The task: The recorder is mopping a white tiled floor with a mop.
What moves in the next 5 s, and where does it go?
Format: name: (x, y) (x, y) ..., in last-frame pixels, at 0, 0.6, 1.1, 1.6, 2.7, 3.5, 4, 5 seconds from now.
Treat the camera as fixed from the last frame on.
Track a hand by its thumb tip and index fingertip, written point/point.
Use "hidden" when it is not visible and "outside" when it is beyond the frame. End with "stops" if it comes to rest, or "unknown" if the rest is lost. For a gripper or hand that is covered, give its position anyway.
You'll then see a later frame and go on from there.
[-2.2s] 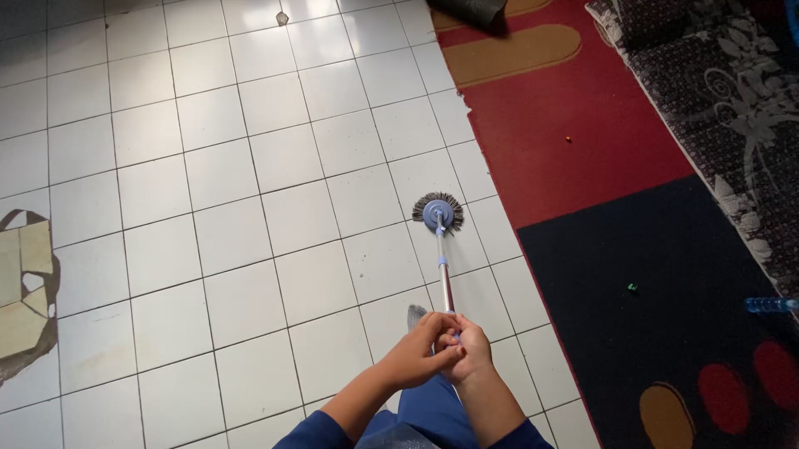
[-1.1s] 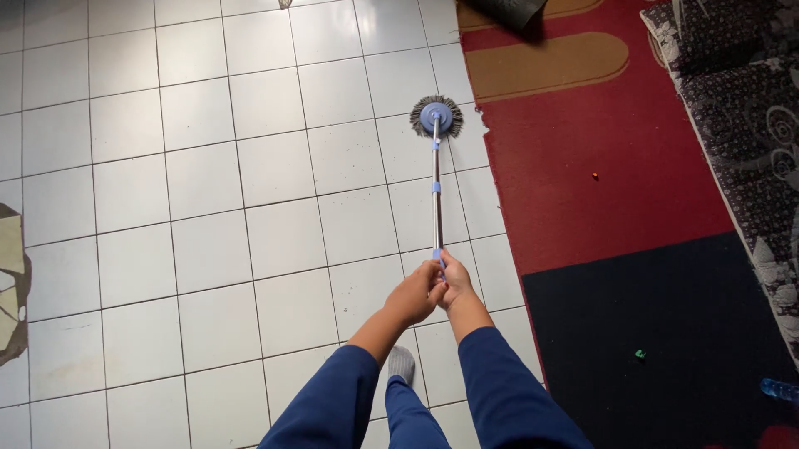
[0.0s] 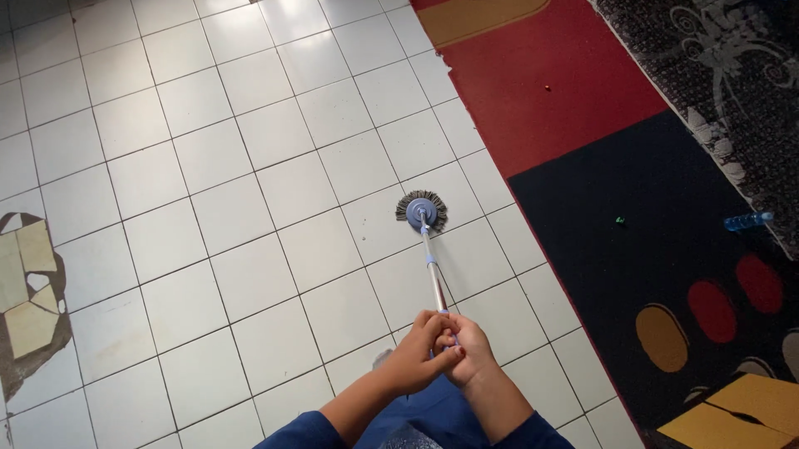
spin mop with round lavender head: (429, 252) (449, 212) (499, 268) (495, 235) (449, 294) (420, 317) (418, 396) (390, 371)
left hand: (456, 354)/(453, 330) (468, 303)/(461, 289) (548, 370)/(539, 342) (529, 326)/(520, 307) (506, 408)/(488, 386) (489, 412)/(462, 379) outside (497, 423)/(463, 399)
right hand: (448, 313)/(444, 317) (457, 276)/(456, 279) (519, 328)/(515, 334) (508, 291)/(505, 298) (479, 349)/(474, 361) (459, 359)/(458, 371) (467, 424)/(467, 434) (452, 375)/(458, 388)

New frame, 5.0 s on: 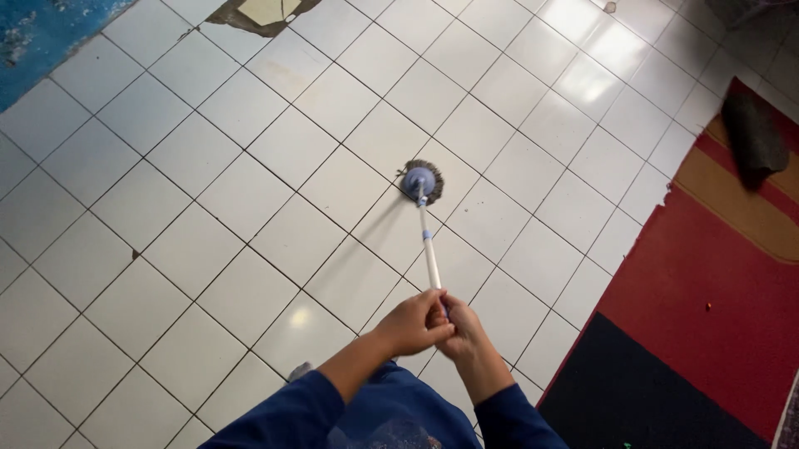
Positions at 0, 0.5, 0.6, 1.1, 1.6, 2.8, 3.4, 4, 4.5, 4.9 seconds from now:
spin mop with round lavender head: (426, 228) (406, 196) (405, 194) (323, 269) (318, 264) (369, 160) (332, 172) (347, 64) (339, 105) (306, 87)
left hand: (449, 329)/(445, 295) (412, 280)/(405, 270) (412, 278)/(402, 267) (356, 361)/(350, 318) (338, 357)/(335, 319) (395, 243)/(382, 234) (355, 265)/(344, 252) (369, 134)/(359, 130) (401, 182)/(383, 177) (376, 158)/(360, 154)
right hand: (443, 291)/(438, 300) (415, 252)/(409, 261) (411, 249)/(403, 257) (361, 312)/(352, 317) (354, 307)/(345, 313) (393, 218)/(387, 229) (359, 233)/(348, 241) (367, 124)/(363, 131) (381, 159)/(377, 169) (357, 140)/(350, 137)

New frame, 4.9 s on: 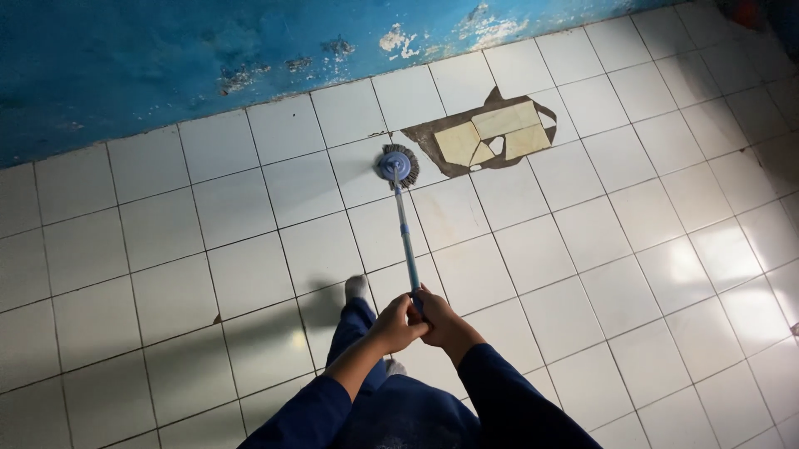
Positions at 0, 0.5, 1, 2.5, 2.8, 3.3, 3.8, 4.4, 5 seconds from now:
spin mop with round lavender head: (403, 223) (418, 128) (465, 86) (313, 239) (331, 200) (353, 115) (338, 146) (278, 255) (343, 179)
left hand: (425, 328)/(414, 313) (417, 223)/(414, 210) (451, 168)/(453, 159) (355, 317)/(346, 300) (371, 287)/(360, 267) (370, 188)/(366, 166) (351, 226)/(354, 207) (271, 334)/(286, 318) (317, 253)/(330, 237)
right hand: (420, 290)/(416, 281) (419, 197)/(419, 194) (442, 165)/(440, 162) (360, 295)/(353, 298) (372, 270)/(367, 270) (372, 182)/(368, 180) (358, 216)/(353, 217) (294, 317)/(284, 316) (331, 245)/(325, 245)

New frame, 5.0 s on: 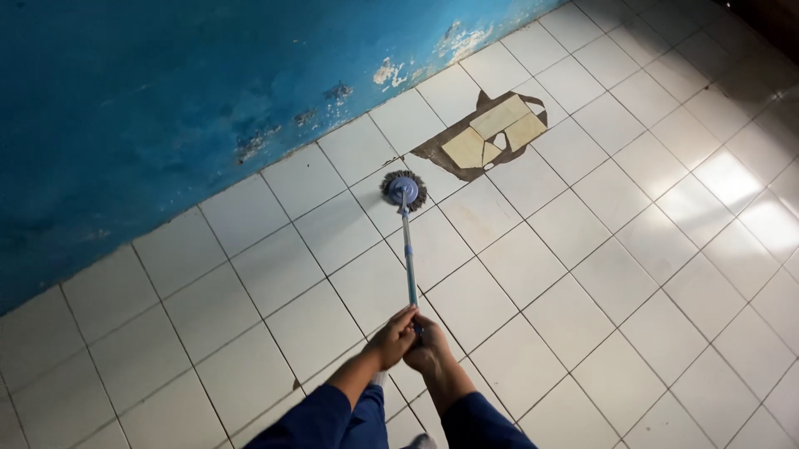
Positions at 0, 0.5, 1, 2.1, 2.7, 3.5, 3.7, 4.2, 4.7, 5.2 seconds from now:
spin mop with round lavender head: (407, 244) (407, 223) (386, 362) (437, 299) (411, 389) (424, 429) (451, 376) (458, 374) outside outside
left hand: (414, 330)/(418, 308) (420, 312)/(422, 288) outside/(399, 433) (417, 392)/(429, 363) outside outside outside outside/(425, 445) outside outside
right hand: (416, 312)/(413, 316) (421, 305)/(417, 306) (403, 437)/(395, 436) (421, 375)/(415, 377) outside outside (419, 445)/(412, 440) (422, 443)/outside outside outside

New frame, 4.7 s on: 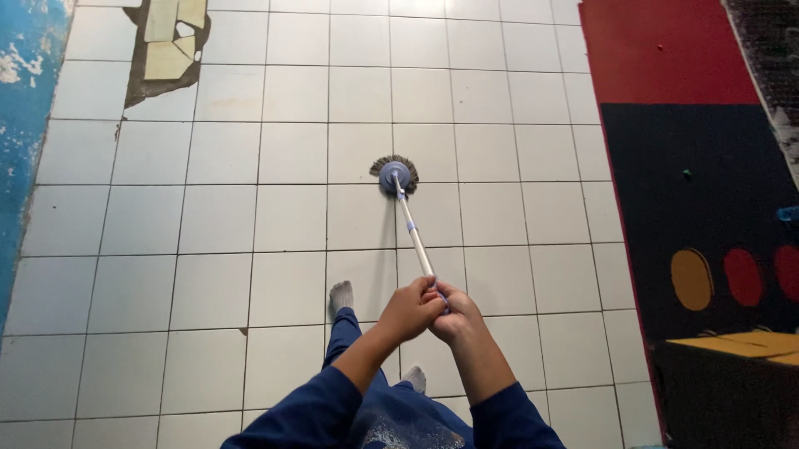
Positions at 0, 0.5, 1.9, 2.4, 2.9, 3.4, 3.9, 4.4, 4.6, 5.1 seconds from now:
spin mop with round lavender head: (408, 220) (410, 204) (462, 133) (471, 167) (473, 196) (501, 159) (517, 132) (531, 202) (532, 207) (553, 145)
left hand: (440, 299)/(431, 276) (434, 276)/(430, 257) (465, 200)/(464, 197) (471, 236)/(466, 218) (466, 248)/(472, 233) (492, 219)/(494, 205) (507, 196)/(505, 182) (521, 257)/(522, 246) (524, 263)/(524, 253) (543, 200)/(540, 188)
right hand: (437, 280)/(432, 281) (432, 264)/(428, 266) (461, 190)/(457, 193) (462, 218)/(464, 225) (470, 237)/(466, 241) (488, 209)/(486, 217) (507, 183)/(502, 193) (518, 248)/(515, 252) (519, 252)/(516, 258) (534, 195)/(531, 197)

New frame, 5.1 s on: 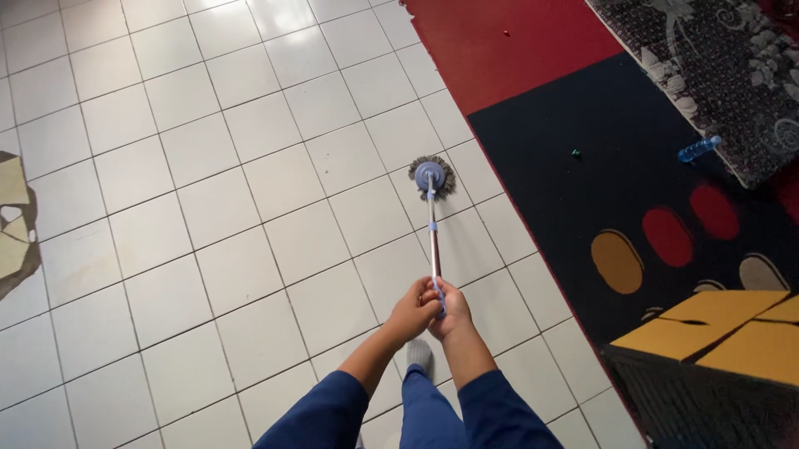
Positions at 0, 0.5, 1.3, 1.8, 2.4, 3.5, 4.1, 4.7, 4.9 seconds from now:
spin mop with round lavender head: (433, 226) (457, 174) (502, 309) (469, 365) (483, 261) (491, 422) (452, 239) (459, 358) (467, 434)
left hand: (437, 305)/(433, 282) (425, 302)/(417, 290) (399, 434)/(395, 416) outside/(466, 440) (497, 408)/(483, 394) outside (479, 425)/(472, 415) outside outside
right hand: (437, 277)/(434, 283) (464, 222)/(466, 222) (509, 355)/(502, 358) (485, 434)/(477, 445) (495, 317)/(493, 328) outside (465, 279)/(459, 288) (492, 414)/(493, 431) outside

